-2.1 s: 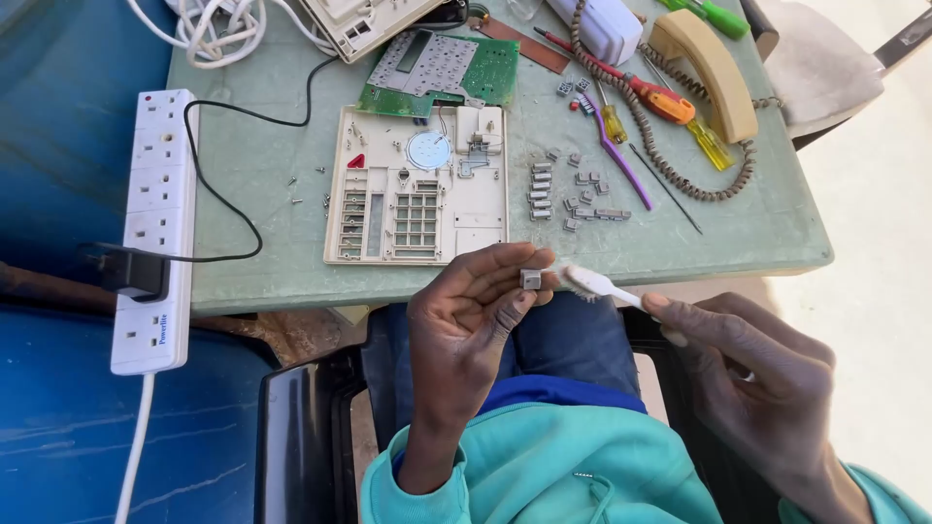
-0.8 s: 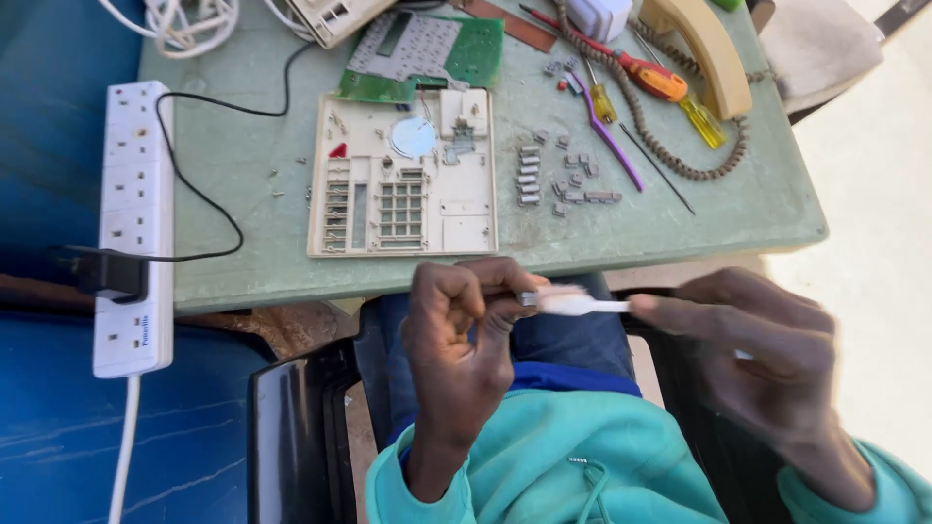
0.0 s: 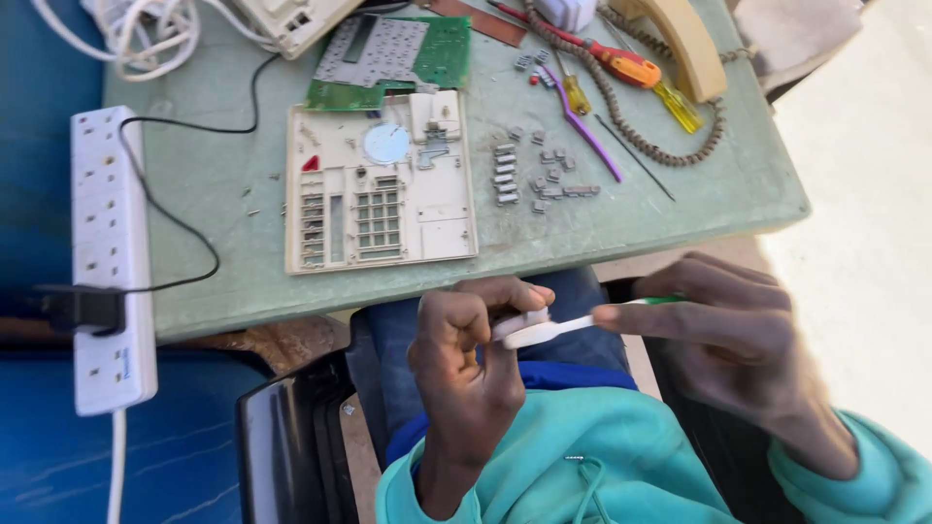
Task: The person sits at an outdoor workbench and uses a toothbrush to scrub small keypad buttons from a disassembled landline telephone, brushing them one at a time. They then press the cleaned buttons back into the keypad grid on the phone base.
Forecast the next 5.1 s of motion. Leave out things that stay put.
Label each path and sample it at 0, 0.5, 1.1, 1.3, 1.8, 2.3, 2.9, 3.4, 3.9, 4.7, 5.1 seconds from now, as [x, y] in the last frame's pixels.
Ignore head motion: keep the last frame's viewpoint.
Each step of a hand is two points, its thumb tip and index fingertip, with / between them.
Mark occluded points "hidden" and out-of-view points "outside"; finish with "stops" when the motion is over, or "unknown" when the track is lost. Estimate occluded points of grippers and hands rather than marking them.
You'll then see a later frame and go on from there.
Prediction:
white and green toothbrush: [594, 319] [640, 231] [576, 303] [616, 258] [573, 298] [587, 257] [548, 340] [624, 249] [577, 322] [570, 313] [638, 249]
small grey keypad button: [536, 314] [495, 317] [522, 304] [485, 313] [497, 310] [474, 325] [523, 341] [476, 333] [517, 334] [516, 318] [506, 303]
left hand: [498, 316]/[482, 339] [482, 313]/[426, 341] [525, 313]/[479, 312] [496, 315]/[433, 316] [509, 312]/[449, 321] [491, 323]/[418, 333] [517, 344]/[473, 350] [494, 333]/[420, 336] [526, 335]/[454, 334] [517, 325]/[461, 325] [500, 308]/[501, 292]
right hand: [660, 293]/[600, 315] [672, 219]/[647, 228] [601, 303]/[572, 296] [627, 257]/[616, 251] [595, 286]/[579, 295] [623, 242]/[590, 253] [589, 301]/[556, 333] [647, 229]/[622, 245] [620, 285]/[583, 321] [626, 264]/[587, 287] [657, 240]/[644, 241]

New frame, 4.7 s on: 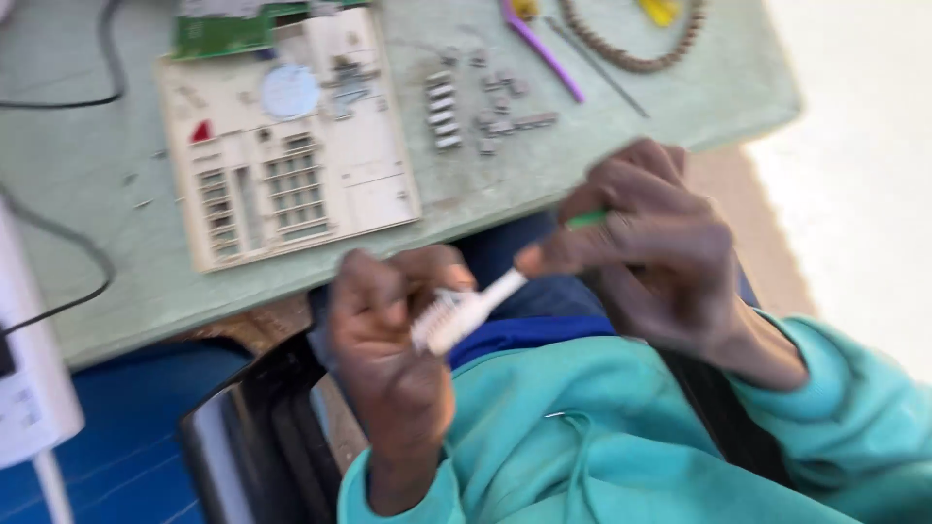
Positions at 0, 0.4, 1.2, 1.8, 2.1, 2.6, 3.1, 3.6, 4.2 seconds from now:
white and green toothbrush: [520, 275] [598, 178] [545, 258] [524, 259] [688, 98] [688, 105] [740, 87] [711, 92] [660, 108]
small grey keypad button: [453, 297] [425, 291] [441, 304] [444, 287] [428, 245] [537, 173] [524, 150] stops
left hand: [452, 309]/[390, 312] [417, 302]/[425, 271] [421, 335]/[475, 261] [424, 297]/[480, 243] [435, 254]/[431, 219] [509, 203]/[549, 164] [455, 136]/[511, 72] outside outside
right hand: [581, 204]/[537, 240] [619, 164]/[605, 167] [564, 254]/[548, 245] [544, 243]/[520, 249] [693, 101]/[691, 86] [703, 104]/[686, 93] [762, 86]/[741, 73] [735, 103]/[707, 78] [681, 119]/[660, 89]

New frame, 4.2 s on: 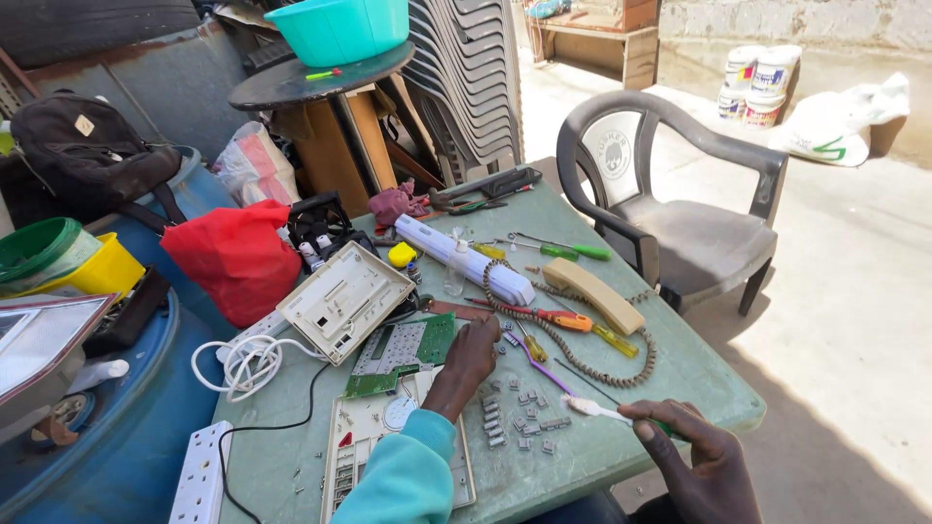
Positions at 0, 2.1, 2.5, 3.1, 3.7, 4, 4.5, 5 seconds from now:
white and green toothbrush: [623, 418] hidden [651, 455] [648, 459] [573, 372] [523, 350] [493, 317] [518, 312]
small grey keypad button: hidden hidden [517, 478] [511, 479] [462, 391] [455, 348] [436, 311] [463, 300]

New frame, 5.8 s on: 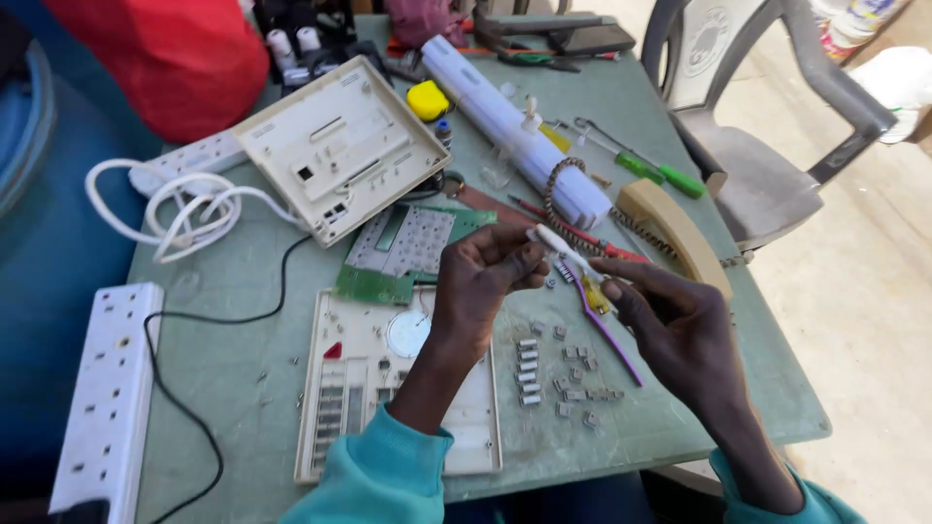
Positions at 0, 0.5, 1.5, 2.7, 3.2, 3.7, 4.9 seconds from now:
white and green toothbrush: [594, 272] [578, 368] [537, 366] [518, 395] [513, 389] stops
small grey keypad button: [533, 236] [498, 329] [469, 330] [459, 342] [467, 341] [455, 344] [463, 347]
left hand: [539, 248]/[536, 233] [505, 342]/[497, 321] [476, 341]/[479, 335] [459, 346]/[470, 339] [467, 355]/[472, 340] [452, 350]/[464, 329] [465, 358]/[479, 351]
right hand: [604, 283]/[591, 261] [585, 378]/[564, 351] [548, 387]/[530, 352] [525, 406]/[515, 385] [520, 412]/[516, 377] [520, 417]/[511, 386] [522, 430]/[515, 398]

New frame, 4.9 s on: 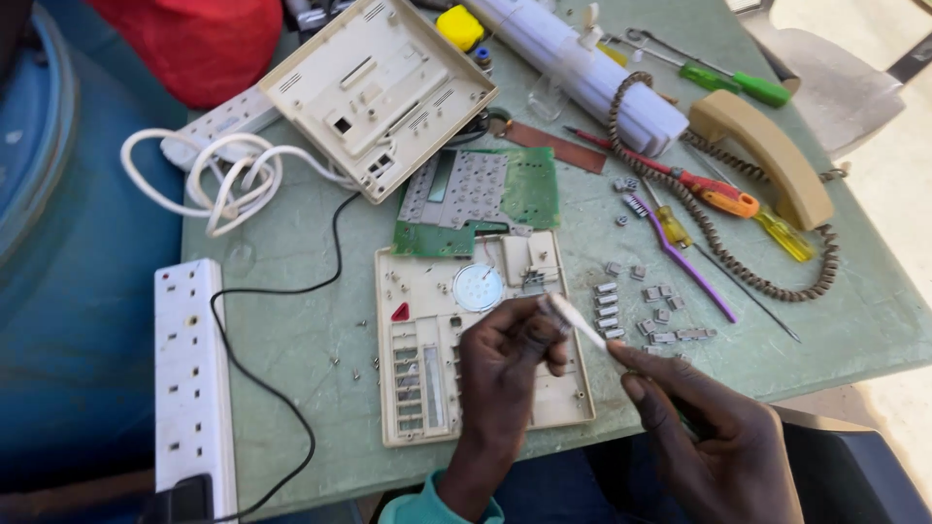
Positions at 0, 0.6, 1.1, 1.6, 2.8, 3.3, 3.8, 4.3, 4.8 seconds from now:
white and green toothbrush: [606, 346] [603, 338] [608, 346] [596, 364] [602, 364] [601, 367] [610, 355] [612, 365] [637, 362]
small grey keypad button: [548, 306] [546, 299] [546, 302] [520, 308] [514, 318] [519, 320] [563, 337] [540, 316] [557, 314]
left hand: [554, 316]/[563, 308] [558, 313]/[569, 315] [558, 318]/[555, 284] [523, 322]/[527, 293] [536, 341]/[518, 349] [547, 341]/[553, 322] [564, 347]/[578, 317] [544, 326]/[567, 304] [546, 323]/[576, 292]
right hand: [627, 386]/[613, 353] [624, 375]/[610, 339] [628, 378]/[621, 342] [612, 398]/[600, 360] [624, 396]/[595, 361] [619, 405]/[597, 361] [617, 390]/[605, 351] [623, 394]/[614, 360] [650, 387]/[646, 356]

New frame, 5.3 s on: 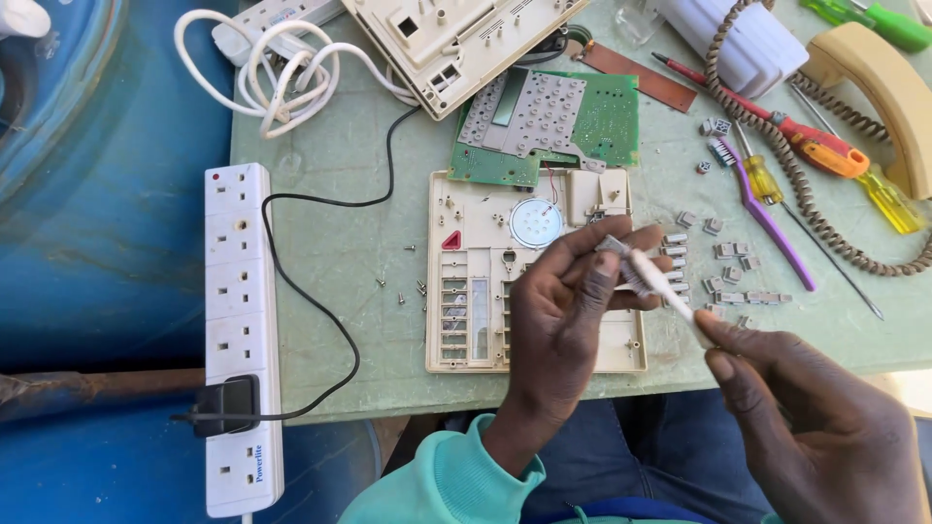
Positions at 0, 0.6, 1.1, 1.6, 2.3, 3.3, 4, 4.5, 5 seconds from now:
white and green toothbrush: [696, 322] [711, 323] [708, 322] [697, 312] [723, 338] [843, 350] [749, 346] [910, 329] [722, 349]
small grey keypad button: [612, 247] [637, 254] [625, 254] [629, 256] [645, 276] [625, 280] [577, 279] [606, 286] [645, 310]
left hand: [615, 257]/[632, 224] [642, 273]/[646, 259] [630, 265]/[639, 246] [640, 278]/[649, 250] [653, 292]/[639, 233] [631, 294]/[622, 238] [589, 290]/[588, 294] [618, 302]/[613, 278] [661, 320]/[650, 311]
right hand: [716, 360]/[707, 321] [726, 347]/[726, 309] [725, 356]/[726, 315] [715, 344]/[705, 314] [754, 386]/[727, 340] [870, 373]/[848, 337] [774, 379]/[747, 338] [931, 356]/[925, 318] [759, 382]/[722, 344]

